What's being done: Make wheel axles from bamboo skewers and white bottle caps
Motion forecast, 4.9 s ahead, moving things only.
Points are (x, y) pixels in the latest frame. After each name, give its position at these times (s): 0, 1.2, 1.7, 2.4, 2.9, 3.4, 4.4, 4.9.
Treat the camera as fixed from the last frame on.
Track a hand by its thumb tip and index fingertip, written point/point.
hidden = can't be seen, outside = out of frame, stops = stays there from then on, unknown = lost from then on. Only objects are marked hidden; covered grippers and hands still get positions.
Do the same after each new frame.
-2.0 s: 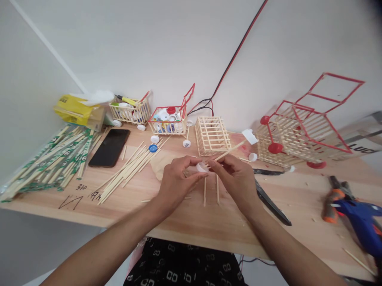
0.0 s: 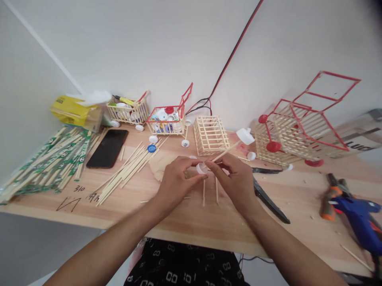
bamboo skewer axle with two white bottle-cap wheels: (224, 153) (231, 155) (230, 154) (228, 149) (229, 150) (223, 152) (252, 149) (344, 201)
left hand: (206, 175)/(206, 163) (207, 174)/(207, 158) (207, 175)/(206, 157) (194, 158)/(199, 154) (212, 179)/(208, 168) (212, 181)/(209, 173) (205, 170)/(205, 165) (203, 169)/(206, 168)
right hand: (208, 162)/(211, 169) (214, 161)/(210, 160) (212, 161)/(211, 166) (222, 151)/(222, 164) (220, 155)/(222, 169) (214, 161)/(216, 172) (246, 154)/(252, 168) (343, 210)/(349, 233)

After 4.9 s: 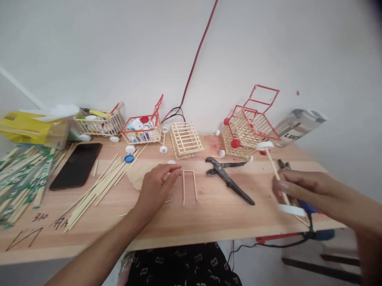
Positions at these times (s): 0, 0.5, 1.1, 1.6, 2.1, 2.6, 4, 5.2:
bamboo skewer axle with two white bottle-cap wheels: (278, 177) (288, 162) (298, 158) (213, 159) (199, 166) (200, 168) (204, 170) (200, 170)
left hand: (179, 171)/(182, 170) (180, 172)/(182, 169) (183, 173)/(183, 169) (205, 198)/(203, 175) (193, 197)/(196, 182) (190, 198)/(192, 184) (189, 191)/(187, 176) (189, 189)/(186, 175)
right hand: (276, 184)/(285, 201) (279, 164)/(291, 174) (287, 163)/(293, 179) (207, 171)/(209, 179) (191, 175)/(192, 181) (191, 177)/(189, 182) stops

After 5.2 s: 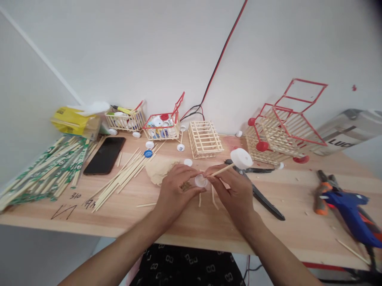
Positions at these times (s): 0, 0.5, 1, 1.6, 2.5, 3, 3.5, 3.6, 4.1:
left hand: (206, 189)/(204, 174) (206, 189)/(203, 175) (206, 191)/(204, 172) (180, 166)/(184, 177) (208, 196)/(205, 177) (207, 196)/(207, 180) (206, 194)/(208, 179) (206, 194)/(208, 179) (208, 197)/(202, 176)
right hand: (209, 176)/(206, 181) (209, 178)/(205, 182) (211, 177)/(208, 181) (218, 165)/(216, 173) (214, 180)/(209, 182) (211, 182)/(207, 189) (209, 183)/(206, 188) (209, 183)/(206, 190) (210, 182)/(207, 186)

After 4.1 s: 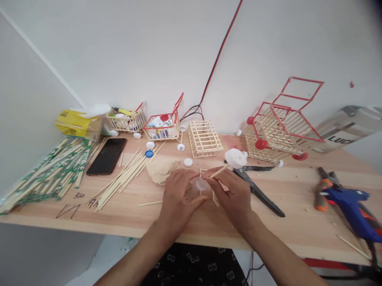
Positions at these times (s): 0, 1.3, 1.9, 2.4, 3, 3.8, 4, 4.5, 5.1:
bamboo skewer axle with two white bottle-cap wheels: (219, 172) (215, 167) (217, 170) (218, 171) (216, 167) (219, 177) (209, 183) (211, 179) (214, 146)
left hand: (207, 194)/(201, 174) (205, 193)/(199, 180) (202, 191)/(199, 180) (203, 191)/(199, 180) (207, 196)/(200, 177) (206, 210)/(206, 183) (202, 211)/(203, 190) (204, 205)/(201, 188) (202, 178)/(199, 151)
right hand: (209, 179)/(206, 184) (207, 176)/(209, 185) (207, 178)/(206, 185) (207, 179)/(209, 189) (209, 175)/(207, 182) (209, 186)/(205, 191) (201, 191)/(199, 194) (202, 187)/(201, 195) (205, 156)/(206, 162)

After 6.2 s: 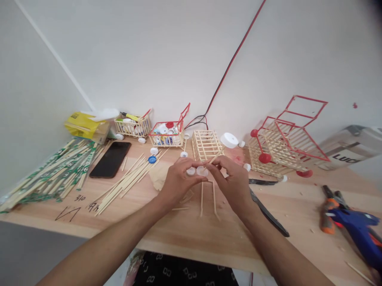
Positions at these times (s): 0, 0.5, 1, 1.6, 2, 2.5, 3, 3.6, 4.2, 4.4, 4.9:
left hand: (208, 179)/(207, 165) (207, 178)/(204, 167) (206, 178)/(204, 164) (203, 180)/(203, 167) (204, 181)/(201, 169) (203, 183)/(203, 165) (204, 182)/(201, 170) (208, 189)/(203, 163) (203, 185)/(202, 172) (205, 184)/(200, 172) (209, 188)/(202, 163)
right hand: (208, 165)/(211, 172) (206, 167)/(208, 172) (208, 166)/(208, 170) (205, 168)/(206, 173) (204, 167)/(206, 174) (203, 168)/(205, 175) (202, 169)/(205, 175) (204, 169)/(206, 175) (203, 171)/(204, 176) (204, 171)/(205, 176) (205, 169)/(207, 174)

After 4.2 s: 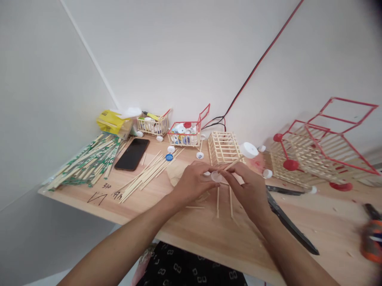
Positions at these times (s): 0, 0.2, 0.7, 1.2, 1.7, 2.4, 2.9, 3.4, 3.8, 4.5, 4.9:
bamboo skewer axle with two white bottle-cap wheels: (233, 164) (236, 163) (238, 162) (232, 164) (233, 164) (233, 162) (234, 162) (238, 160) (236, 162) (235, 162) (225, 164)
left hand: (221, 185)/(221, 173) (224, 184)/(219, 172) (228, 189)/(221, 163) (225, 188)/(223, 165) (225, 188)/(223, 168) (222, 183)/(219, 172) (224, 183)/(219, 172) (224, 185)/(220, 162) (222, 184)/(221, 171) (225, 186)/(220, 168) (211, 158)/(207, 146)

